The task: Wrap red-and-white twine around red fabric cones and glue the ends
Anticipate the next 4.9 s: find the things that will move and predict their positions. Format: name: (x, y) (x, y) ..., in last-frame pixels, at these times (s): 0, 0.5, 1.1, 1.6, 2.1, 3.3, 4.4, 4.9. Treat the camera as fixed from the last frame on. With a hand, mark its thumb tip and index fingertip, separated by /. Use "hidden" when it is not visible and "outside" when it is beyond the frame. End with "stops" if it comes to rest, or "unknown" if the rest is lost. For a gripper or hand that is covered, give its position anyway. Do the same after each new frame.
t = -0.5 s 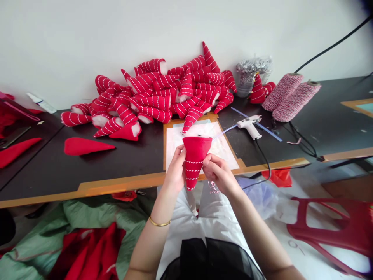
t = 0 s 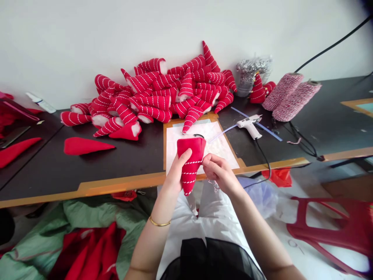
red fabric cone with twine stripes: (190, 163) (192, 163) (192, 162) (192, 167) (194, 165) (191, 166) (183, 170) (187, 171)
red-and-white twine strand: (209, 173) (208, 173) (208, 173) (210, 173) (208, 173) (207, 172) (198, 170) (202, 162)
left hand: (191, 148)/(193, 148) (185, 148)/(195, 150) (198, 155)/(183, 141) (187, 151)/(192, 153) (201, 163)/(198, 153) (201, 168)/(198, 162) (190, 170)/(190, 169) (181, 163)/(194, 167)
right hand: (203, 160)/(205, 168) (205, 159)/(208, 166) (200, 162)/(202, 170) (204, 158)/(209, 169) (203, 159)/(207, 169) (202, 160)/(207, 168) (197, 170)/(194, 163) (201, 161)/(202, 168)

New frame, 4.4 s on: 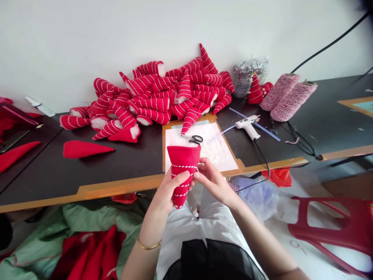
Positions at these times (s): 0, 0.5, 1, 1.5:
red-and-white twine strand: (196, 171) (200, 163) (201, 165) (203, 160)
left hand: (188, 171)/(189, 170) (180, 164)/(193, 168) (184, 163)/(197, 169) (189, 168)/(194, 172)
right hand: (195, 172)/(193, 165) (199, 162)/(201, 170) (199, 162)/(202, 162) (203, 159)/(204, 152)

